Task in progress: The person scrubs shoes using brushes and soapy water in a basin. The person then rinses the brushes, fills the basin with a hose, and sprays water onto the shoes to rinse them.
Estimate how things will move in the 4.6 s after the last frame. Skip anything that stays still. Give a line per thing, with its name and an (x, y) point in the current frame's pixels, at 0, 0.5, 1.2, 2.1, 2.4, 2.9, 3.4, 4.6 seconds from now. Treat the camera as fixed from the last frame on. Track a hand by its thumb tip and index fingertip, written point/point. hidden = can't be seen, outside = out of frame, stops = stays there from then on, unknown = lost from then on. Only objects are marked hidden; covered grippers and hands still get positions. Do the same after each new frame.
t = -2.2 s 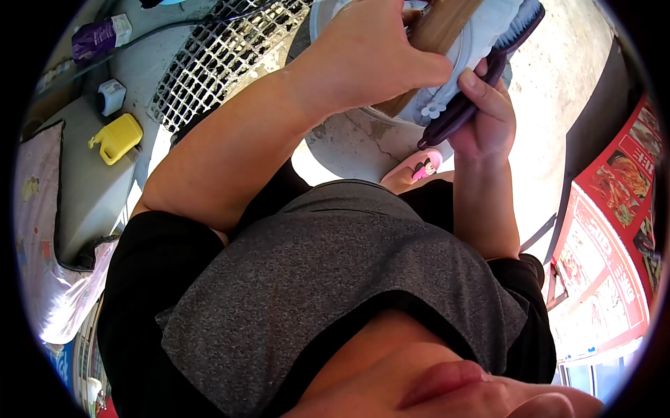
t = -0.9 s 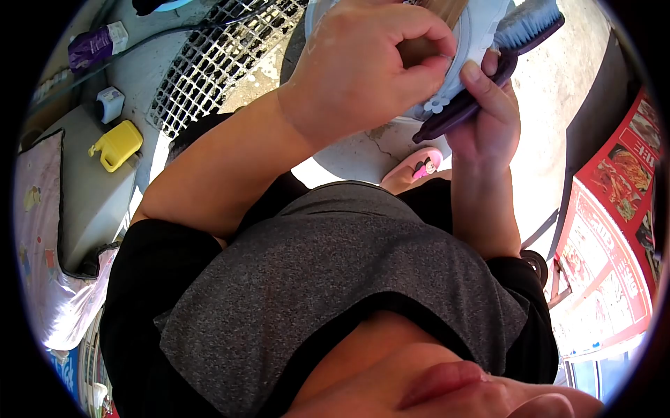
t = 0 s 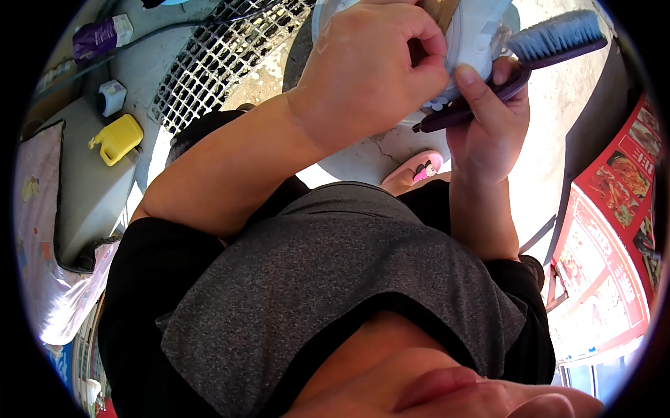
white sneaker with tan sole: (463, 42) (460, 47) (431, 58) outside outside outside (426, 7) (477, 46)
purple scrub brush: (518, 71) (512, 73) (510, 76) (522, 59) (502, 54) (535, 73) (546, 87) (571, 110)
left hand: (440, 63)/(434, 53) (438, 54)/(437, 45) (432, 57)/(431, 1) (398, 24)/outside (423, 38)/outside (407, 17)/outside outside (397, 122)/(440, 23)
right hand: (469, 73)/(497, 78) (475, 69)/(502, 76) (467, 76)/(494, 77) (478, 62)/(499, 72) (470, 54)/(485, 58) (480, 74)/(505, 76) (484, 87)/(508, 89) (525, 86)/(546, 91)

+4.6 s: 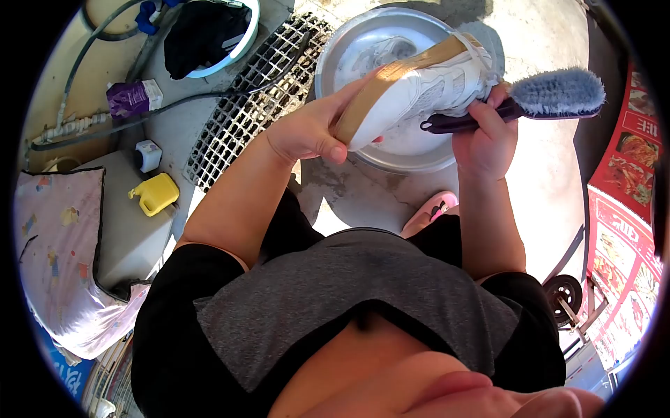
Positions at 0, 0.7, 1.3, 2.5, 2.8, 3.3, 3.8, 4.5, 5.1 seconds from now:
white sneaker with tan sole: (414, 89) (406, 82) (412, 88) (330, 177) (304, 218) (327, 213) (318, 206) (338, 210) (338, 210)
white sneaker with tan sole: (389, 52) (389, 52) (389, 52) (389, 52) (389, 52) hidden hidden (379, 105) (416, 112)
purple scrub brush: (518, 107) (482, 95) (455, 90) (399, 106) (439, 89) (390, 71) (383, 75) (413, 105) (424, 151)
left hand: (345, 162)/(390, 78) (377, 136)/(374, 60) (396, 152)/(376, 78) (314, 206)/(296, 194) (262, 244)/(264, 235) (298, 205)/(296, 203) (335, 209)/(319, 202) (407, 147)/(360, 117) (400, 151)/(383, 119)
right hand: (472, 105)/(490, 101) (473, 83)/(474, 76) (455, 72)/(434, 64) (387, 107)/(379, 112) (432, 98)/(429, 97) (385, 80)/(386, 75) (381, 81)/(384, 80) (406, 106)/(399, 102) (407, 104)/(390, 111)

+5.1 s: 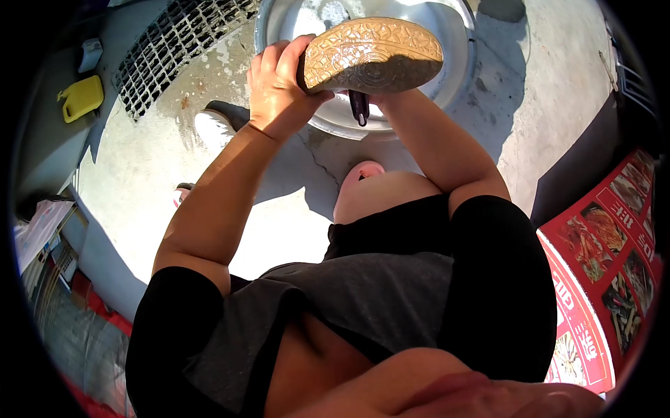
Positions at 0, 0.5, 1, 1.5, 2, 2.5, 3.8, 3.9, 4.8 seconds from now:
white sneaker with tan sole: (371, 57) (375, 50) (358, 38) (204, 66) (161, 66) (150, 64) (198, 80) (183, 87) (144, 73)
purple scrub brush: (359, 104) (365, 101) (368, 96) (374, 45) (70, 92) (86, 97) (65, 68) (95, 118) (93, 148)
left hand: (324, 93)/(312, 40) (336, 94)/(319, 37) (331, 99)/(296, 44) (141, 108)/(182, 81) (84, 126)/(103, 104) (82, 152)/(104, 121) (127, 149)/(136, 107) (117, 149)/(127, 109) (83, 142)/(97, 117)
right hand: (359, 38)/(332, 41) (373, 34)/(331, 33) (357, 40)/(335, 42) (330, 45)/(318, 24) (81, 130)/(81, 104) (93, 120)/(93, 103) (82, 96)/(67, 66) (111, 128)/(86, 117) (81, 159)/(83, 99)

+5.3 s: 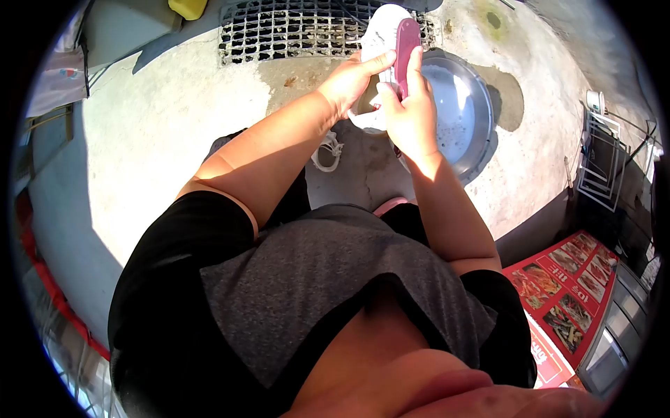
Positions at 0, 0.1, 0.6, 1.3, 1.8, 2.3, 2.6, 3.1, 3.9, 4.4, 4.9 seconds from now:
white sneaker with tan sole: (383, 68) (377, 66) (378, 63) (372, 59) (399, 56) (391, 55) (399, 60) (380, 43) (379, 38) (368, 26) (373, 24)
purple scrub brush: (404, 78) (399, 87) (407, 26) (406, 76) (436, 81) (419, 42) (456, 37) (435, 82) (420, 87) (412, 83) (409, 81)
left hand: (389, 50)/(396, 57) (373, 43)/(383, 54) (368, 50)/(370, 50) (370, 35)/(367, 13) (365, 28)/(398, 36) (379, 37)/(404, 49) (376, 41)/(402, 60) (367, 37)/(392, 49) (371, 33)/(377, 25) (361, 26)/(358, 13) (365, 30)/(346, 9)
right hand: (385, 84)/(420, 51) (384, 91)/(410, 57) (405, 38)/(411, 19) (384, 73)/(403, 41) (432, 64)/(422, 57) (408, 51)/(418, 29) (441, 25)/(448, 11) (454, 105)/(442, 85) (427, 105)/(423, 81) (420, 93)/(410, 76) (413, 98)/(402, 83)

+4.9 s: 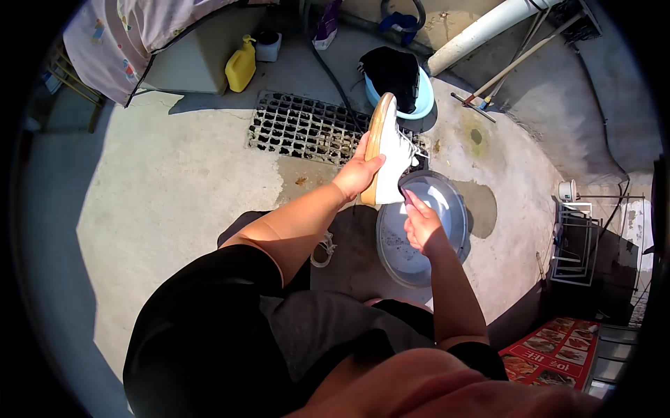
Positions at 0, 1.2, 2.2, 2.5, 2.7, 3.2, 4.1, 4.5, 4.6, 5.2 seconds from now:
white sneaker with tan sole: (389, 152) (384, 159) (356, 146) (359, 140) (371, 148) (368, 144) (366, 146) (363, 149) (363, 150) (352, 150)
purple scrub brush: (408, 199) (400, 194) (424, 228) (419, 263) (395, 257) (426, 278) (487, 249) (480, 253) (481, 254) (478, 267)
round metal basin: (423, 228) (423, 228) (423, 228) (423, 228) (423, 228) (428, 237) (455, 226) (452, 230) (452, 230) (449, 234)
left hand: (384, 156)/(372, 134) (382, 156)/(376, 125) (360, 143)/(351, 106) (361, 148)/(340, 113) (371, 152)/(363, 133) (365, 150)/(355, 134) (364, 152)/(356, 136) (363, 153)/(353, 137) (363, 153)/(353, 137) (354, 155)/(344, 137)
right hand: (410, 211)/(402, 199) (402, 205)/(396, 193) (417, 238)/(417, 238) (406, 259)/(404, 263) (391, 253)/(384, 254) (414, 280)/(412, 280) (480, 265)/(479, 265) (476, 269)/(476, 269) (475, 269)/(476, 270) (466, 279)/(465, 277)

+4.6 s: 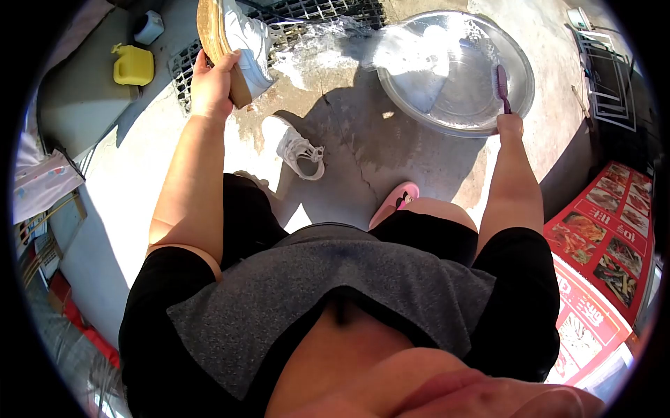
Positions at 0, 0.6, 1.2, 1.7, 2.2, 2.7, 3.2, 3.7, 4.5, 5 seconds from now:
white sneaker with tan sole: (293, 147) (293, 147) (293, 147) (293, 147) (293, 147) (293, 147) (296, 146) (351, 95) stops
white sneaker with tan sole: (236, 47) (222, 58) (167, 113) (188, 107) (218, 91) (226, 122) (236, 137) (288, 104) (292, 111) (292, 111)
purple scrub brush: (504, 96) (507, 113) (475, 29) outside (524, 136) (488, 93) (295, 135) (370, 86) (368, 82) (361, 34)
round metal basin: (455, 73) (455, 79) (437, 36) outside (469, 86) (460, 76) stops
left hand: (237, 51)/(223, 43) (226, 61)/(210, 52) (195, 127)/(158, 127) (208, 114)/(173, 118) (209, 96)/(223, 93) (199, 133)/(222, 122) (217, 156)/(240, 140) (278, 118)/(291, 113) outside/(113, 7) unknown
right hand: (504, 117)/(505, 117) (498, 131)/(496, 129) (361, 59)/(363, 50) (424, 48)/(426, 44) (504, 152)/(507, 153) (479, 109)/(485, 112) (308, 151)/(312, 140) (363, 107)/(367, 104) (369, 100)/(376, 101) (348, 51)/(354, 57)

